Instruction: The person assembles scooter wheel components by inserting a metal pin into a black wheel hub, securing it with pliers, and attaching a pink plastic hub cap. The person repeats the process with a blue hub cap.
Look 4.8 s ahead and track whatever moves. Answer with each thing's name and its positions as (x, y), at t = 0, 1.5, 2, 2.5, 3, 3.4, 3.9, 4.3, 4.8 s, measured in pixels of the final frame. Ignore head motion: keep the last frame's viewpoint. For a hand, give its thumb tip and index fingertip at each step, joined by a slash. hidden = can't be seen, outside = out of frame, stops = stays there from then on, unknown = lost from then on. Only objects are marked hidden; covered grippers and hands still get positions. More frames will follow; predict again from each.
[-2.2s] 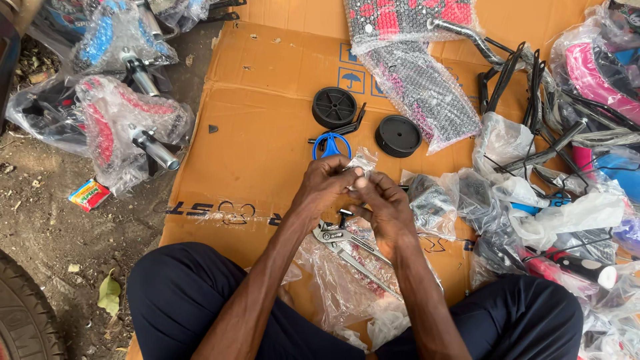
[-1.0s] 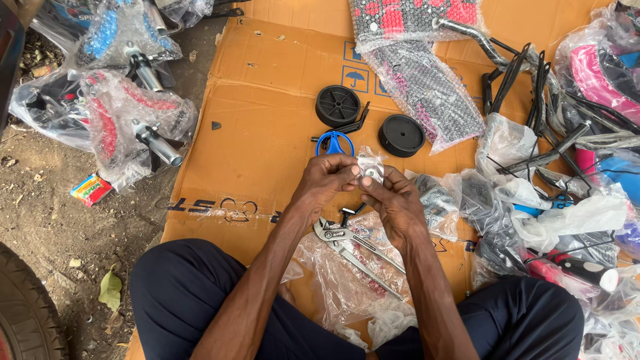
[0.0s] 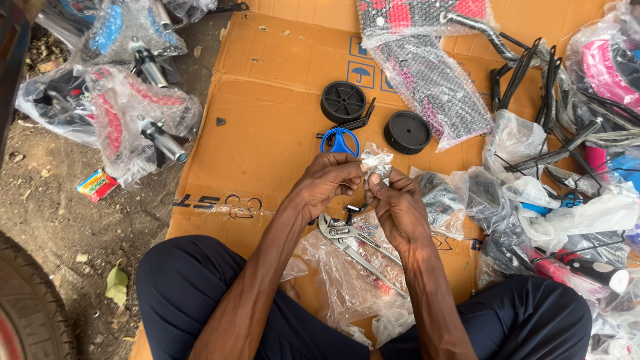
small clear hardware bag: (376, 167) (352, 172) (327, 157) (338, 172) (336, 174) (339, 175) (343, 169) stops
left hand: (360, 168)/(359, 173) (346, 162)/(349, 166) (320, 163)/(317, 171) (326, 176)/(327, 172) (339, 177)/(329, 170) (332, 171)/(332, 169) (338, 171)/(334, 160) (340, 171)/(336, 158) (335, 171)/(339, 153)
right hand: (373, 176)/(369, 174) (361, 169)/(358, 168) (367, 172)/(363, 174) (347, 176)/(347, 163) (344, 176)/(342, 172) (345, 175)/(347, 173) (341, 176)/(345, 173) (342, 176)/(348, 172) (346, 179)/(348, 171)

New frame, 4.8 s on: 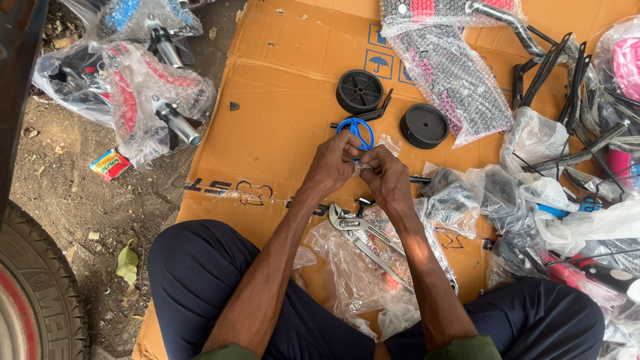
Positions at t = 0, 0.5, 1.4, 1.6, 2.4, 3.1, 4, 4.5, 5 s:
black plastic wheel: (424, 126) (424, 126) (424, 126) (424, 126) (492, 167) (424, 160) (407, 162) (375, 125) (339, 96)
black metal wheel bracket: (418, 180) (418, 180) (418, 180) (418, 180) (383, 140) (381, 148) (383, 153) (346, 147) (328, 133)
blue three-spoke hub cap: (355, 135) (355, 135) (355, 135) (355, 135) (355, 135) (355, 135) (355, 135) (355, 135) (422, 154)
small clear hardware bag: (360, 165) (372, 156) hidden hidden hidden hidden hidden hidden hidden
left hand: (350, 163)/(355, 145) (354, 163)/(354, 159) (349, 192)/(352, 191) (350, 170)/(349, 173) (346, 130)/(359, 134) (369, 162)/(385, 137) (355, 179)/(383, 155) (351, 155)/(367, 147) (366, 137)/(353, 115)
right hand: (361, 172)/(364, 163) (372, 165)/(372, 163) (464, 172)/(460, 156) (490, 167)/(496, 139) (526, 191)/(509, 152) (458, 174)/(439, 144) (394, 199)/(431, 139) (406, 170)/(417, 146) (397, 166)/(403, 150)

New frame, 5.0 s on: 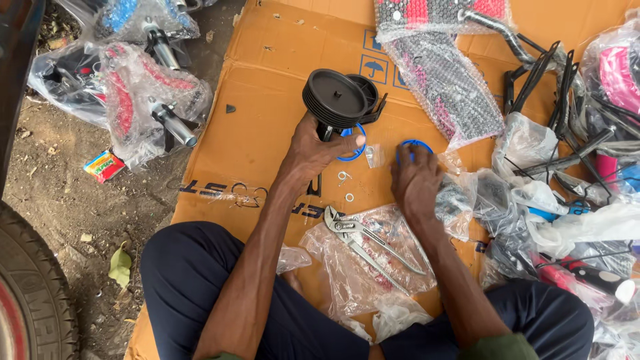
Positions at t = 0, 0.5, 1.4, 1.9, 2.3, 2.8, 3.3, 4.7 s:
black plastic wheel: (334, 98) (346, 113) (363, 135) (366, 139) (334, 107) (353, 126) (370, 136) (370, 145)
black metal wheel bracket: (323, 135) hidden hidden hidden (303, 178) (286, 162) (293, 149) (294, 145)
metal cotter pin: (341, 185) (341, 185) (341, 185) (341, 185) (341, 185) (361, 162) (381, 138) (375, 155)
small metal washer: (342, 176) (344, 183) (359, 158) (370, 139) (335, 104) (358, 128) (373, 143) hidden
left hand: (360, 139)/(348, 117) (349, 124)/(351, 125) (363, 153)/(357, 146) (366, 157)/(354, 157) (337, 115)/(340, 115) (353, 140)/(348, 133) (369, 157)/(358, 141) (368, 162)/(357, 154)
right hand: (391, 168)/(396, 152) (350, 180)/(346, 178) (378, 143)/(376, 134) (372, 150)/(371, 144) (364, 173)/(361, 168) (371, 172)/(371, 163) (390, 139)/(393, 135) (387, 151)/(386, 152)

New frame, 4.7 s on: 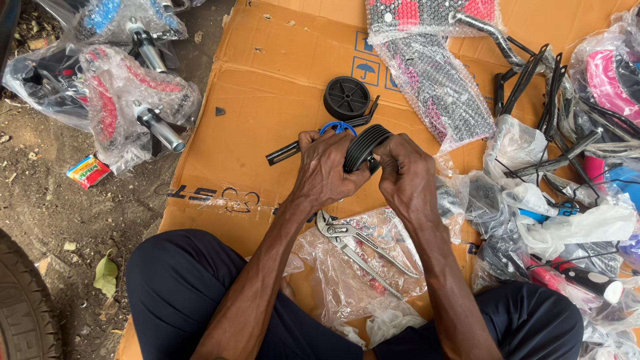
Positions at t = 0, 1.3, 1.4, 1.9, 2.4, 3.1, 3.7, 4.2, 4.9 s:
black plastic wheel: (367, 150) (352, 174) (354, 177) (360, 166) (361, 168) (365, 160) (366, 159) stops
black metal wheel bracket: (290, 151) (276, 191) (279, 186) (328, 187) (284, 208) (295, 206) (301, 198) (301, 195) (303, 191)
small metal washer: hidden (357, 171) (360, 175) (362, 162) (365, 166) (369, 159) (370, 158) stops
left hand: (365, 167)/(354, 159) (351, 153)/(349, 171) (352, 157)/(348, 174) (354, 156)/(356, 167) (358, 161)/(352, 170) (361, 159)/(356, 168) (363, 163)/(356, 165) (366, 165)/(352, 162) (368, 161)/(353, 159)
right hand: (384, 156)/(382, 157) (364, 204)/(367, 194) (363, 209)/(365, 200) (386, 170)/(387, 164) (378, 177)/(381, 170) (381, 172)/(386, 168) (381, 172)/(387, 168) (380, 171)/(397, 164) (382, 166)/(403, 159)

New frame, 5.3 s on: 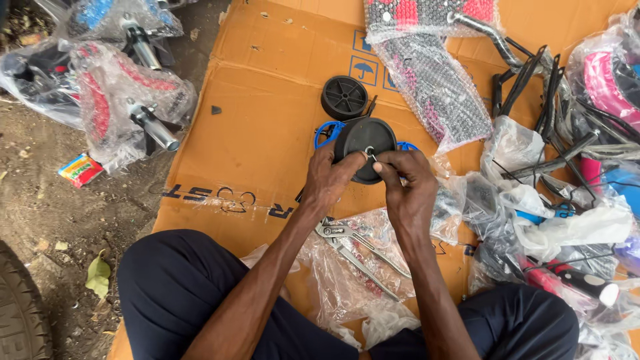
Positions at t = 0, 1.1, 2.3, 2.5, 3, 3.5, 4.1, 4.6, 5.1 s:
black plastic wheel: (365, 150) (375, 145) (402, 136) (360, 165) (344, 180) (329, 163) (323, 170) stops
black metal wheel bracket: (302, 195) hidden hidden (361, 120) (340, 133) (319, 111) stops
silver slip-joint pliers: (354, 247) (354, 247) (354, 247) (354, 247) (354, 247) (347, 247) (382, 215) (357, 231) (374, 221)
metal cotter pin: (372, 157) (382, 151) (417, 134) (367, 162) (347, 175) (333, 161) (329, 172) (329, 179) (331, 174)
small metal washer: (369, 151) (378, 151) hidden hidden (347, 180) (332, 166) (327, 175) stops
left hand: (363, 155)/(363, 148) (376, 169)/(364, 143) (357, 153)/(378, 125) (330, 129)/(364, 135) (343, 146)/(361, 151) (335, 127)/(336, 134) (332, 137)/(335, 134) stops
right hand: (378, 165)/(382, 161) (392, 154)/(398, 153) (400, 143)/(416, 140) (362, 175)/(379, 157) (347, 196)/(361, 167) (357, 275)/(367, 246) (378, 261)/(383, 223) (370, 263)/(368, 222) (384, 270)/(383, 223)

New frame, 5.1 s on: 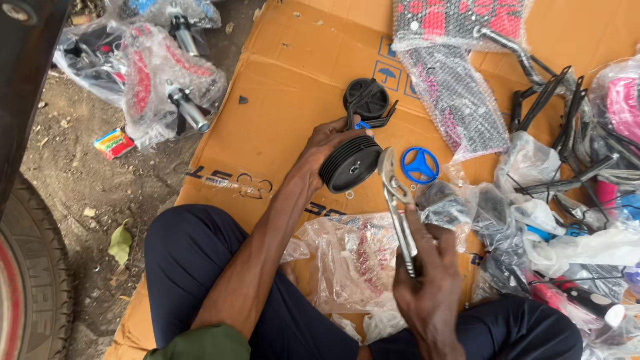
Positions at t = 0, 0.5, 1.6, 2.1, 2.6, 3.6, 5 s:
black plastic wheel: (351, 164) (350, 162) (360, 154) (359, 151) (358, 156) (355, 155) (364, 147)
black metal wheel bracket: (351, 110) (346, 109) (338, 91) (339, 89) (344, 92) (337, 93) (338, 78)
silver slip-joint pliers: (398, 208) (391, 212) (391, 215) (390, 211) (384, 213) (374, 212) (386, 215)
metal cotter pin: (356, 167) (354, 165) (365, 158) (363, 155) hidden hidden (372, 152)
small metal washer: (354, 169) (353, 167) (364, 158) (363, 155) hidden hidden (367, 152)
left hand: (364, 131)/(365, 128) (361, 129)/(363, 124) (362, 118)/(354, 100) (361, 118)/(354, 99) (366, 118)/(358, 98) (361, 118)/(354, 98) (359, 106)/(363, 81)
right hand: (400, 260)/(404, 214) (398, 259)/(403, 217) (368, 244)/(405, 198) (366, 242)/(402, 196) (368, 240)/(398, 200) (360, 239)/(384, 196) (379, 223)/(374, 208)

